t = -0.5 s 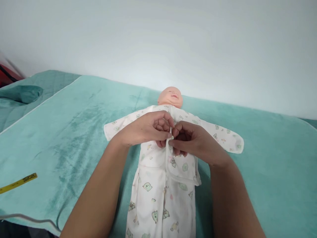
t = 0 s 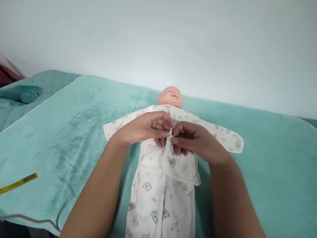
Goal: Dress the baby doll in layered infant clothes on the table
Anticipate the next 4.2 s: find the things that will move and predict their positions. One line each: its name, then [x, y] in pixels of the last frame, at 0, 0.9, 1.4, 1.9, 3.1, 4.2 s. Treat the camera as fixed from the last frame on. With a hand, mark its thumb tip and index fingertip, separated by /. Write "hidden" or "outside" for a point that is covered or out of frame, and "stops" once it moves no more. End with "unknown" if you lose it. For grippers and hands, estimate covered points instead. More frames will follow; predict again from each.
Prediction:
white baby shirt with green animal print: [169, 147] [168, 137] stops
left hand: [173, 136]/[173, 130] [157, 108]/[157, 110] [162, 112]/[164, 111] [172, 129]/[182, 111] [177, 122]/[177, 117] [174, 121]/[176, 109]
right hand: [171, 139]/[175, 140] [191, 116]/[193, 119] [177, 121]/[175, 110] [177, 124]/[173, 108] [177, 120]/[173, 111] [176, 119]/[175, 110]

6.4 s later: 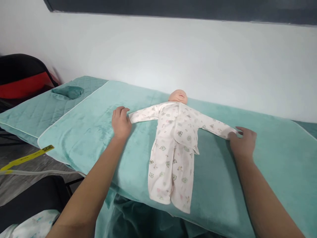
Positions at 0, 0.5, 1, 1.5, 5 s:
white baby pants with green animal print: [172, 169] [172, 169] [172, 169] [172, 166] [173, 151]
left hand: [128, 116]/[132, 111] [137, 117]/[138, 111] [140, 140]/[139, 133] [159, 203]/[163, 200] unknown
right hand: [232, 133]/[234, 128] [216, 131]/[217, 125] [197, 175]/[199, 157] [187, 210]/[187, 212] outside/[187, 205]

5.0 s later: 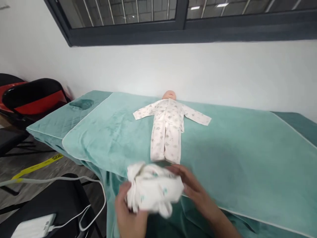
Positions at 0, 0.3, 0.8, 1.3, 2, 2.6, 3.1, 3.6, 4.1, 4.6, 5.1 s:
white baby garment with teal print: hidden [164, 146] [233, 106] [207, 138] [208, 129] stops
right hand: [181, 184]/[172, 168] [159, 173]/[167, 145] [232, 105]/[250, 90] [204, 132]/[205, 124] [169, 100]/[170, 100] [173, 99]/[172, 100] [171, 99]/[172, 100] [175, 99]/[175, 100] [169, 105]/[172, 106] [172, 106]/[173, 108] [173, 104]/[174, 107]

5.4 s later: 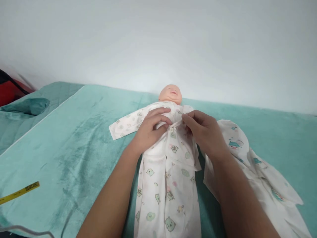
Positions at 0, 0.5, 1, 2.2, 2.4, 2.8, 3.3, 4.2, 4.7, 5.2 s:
white baby shirt with green animal print: [170, 134] [167, 136] [169, 136] [161, 141] [158, 139] [141, 121] [190, 124] [204, 134] [202, 124] [191, 124]
left hand: [167, 126]/[172, 126] [170, 127]/[172, 127] [170, 127]/[171, 130] [169, 126]/[166, 129] [163, 120]/[161, 123] [115, 105]/[115, 110] [150, 112]/[150, 106] [134, 110]/[134, 110] [120, 137]/[124, 126] [118, 147]/[118, 138]
right hand: [183, 117]/[188, 128] [175, 135]/[182, 141] [177, 130]/[178, 136] [200, 117]/[199, 119] [201, 118]/[200, 119] [196, 131]/[205, 125] [206, 130]/[206, 126] unknown

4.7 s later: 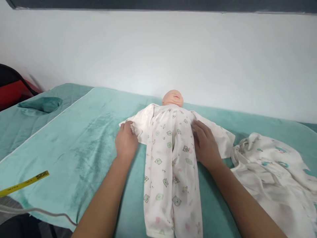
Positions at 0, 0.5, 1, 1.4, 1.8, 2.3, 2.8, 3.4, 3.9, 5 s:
baby doll: [173, 99] [173, 99] [173, 99] [173, 99] [173, 100] [173, 100] [175, 100] [188, 96] [174, 101] [177, 102]
white baby shirt with green animal print: [202, 122] [191, 122] [195, 123] [145, 133] [143, 134] [142, 135] [145, 134] [155, 132] [147, 133] [198, 141]
left hand: [130, 133]/[132, 124] [128, 141]/[128, 133] [151, 119]/[151, 112] [143, 111]/[143, 113] [144, 110]/[144, 113] [143, 112]/[144, 116] [143, 110]/[144, 113] [136, 121]/[138, 116] [130, 120]/[132, 116] [196, 123]/[194, 120]
right hand: [196, 137]/[192, 125] [193, 137]/[195, 122] [195, 136]/[196, 122] [195, 136]/[197, 123] [157, 113]/[154, 112] [149, 118]/[150, 118] [148, 119]/[147, 114] [159, 111]/[160, 108] [159, 111]/[156, 104] [207, 123]/[205, 119]

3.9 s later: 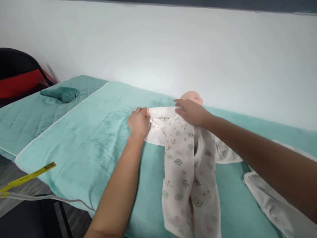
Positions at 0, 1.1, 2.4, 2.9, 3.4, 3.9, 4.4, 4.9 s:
baby doll: [192, 100] [193, 102] [180, 96] [192, 99] [190, 107] stops
white baby shirt with green animal print: [158, 130] [211, 143] [204, 140] [207, 145] stops
white baby pants with green animal print: [191, 171] [191, 171] [191, 171] [191, 171] [191, 170] [194, 178] [194, 178] [193, 182]
left hand: [147, 115]/[148, 112] [214, 125]/[211, 121] [205, 116]/[209, 110] [210, 120]/[211, 116] [182, 121]/[174, 115] [181, 123]/[172, 125] [181, 123]/[168, 131] [184, 135]/[175, 132]
right hand: [178, 110]/[174, 102] [225, 125]/[222, 122] [235, 123]/[243, 120] [239, 121]/[241, 116] [200, 125]/[199, 121] [199, 125]/[204, 128] [208, 125]/[213, 132] [203, 147]/[205, 140]

